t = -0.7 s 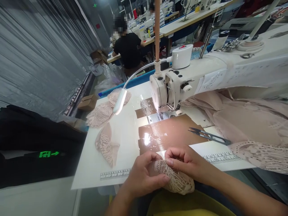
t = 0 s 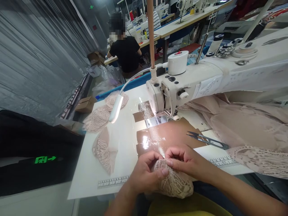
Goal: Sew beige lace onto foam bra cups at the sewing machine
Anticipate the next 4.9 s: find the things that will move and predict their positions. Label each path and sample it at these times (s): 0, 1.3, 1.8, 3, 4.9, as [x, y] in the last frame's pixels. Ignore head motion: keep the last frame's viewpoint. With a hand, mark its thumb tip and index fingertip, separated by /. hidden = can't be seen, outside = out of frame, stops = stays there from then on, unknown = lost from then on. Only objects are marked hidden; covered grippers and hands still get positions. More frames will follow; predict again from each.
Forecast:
beige lace-covered bra cup: [173, 179] [156, 141] [152, 132] [137, 135] [107, 148]
beige lace piece: [104, 151] [104, 151] [104, 151] [104, 151] [141, 164]
left hand: [168, 170]/[164, 165] [163, 133]/[165, 138] [159, 126]/[163, 125] [143, 131]/[142, 123] [128, 165]/[136, 162]
right hand: [165, 160]/[172, 166] [170, 133]/[165, 135] [169, 127]/[162, 125] [169, 129]/[160, 128] [175, 170]/[180, 173]

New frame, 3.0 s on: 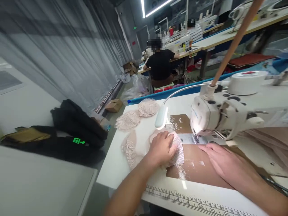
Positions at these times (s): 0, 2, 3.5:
beige lace-covered bra cup: [167, 148] [135, 150] [135, 150]
beige lace piece: [131, 149] [174, 181] [204, 194]
left hand: [176, 145]/[175, 137] [161, 175]/[170, 176] [171, 174]/[184, 174]
right hand: [212, 154]/[198, 148] [233, 208]/outside [219, 187]/[216, 189]

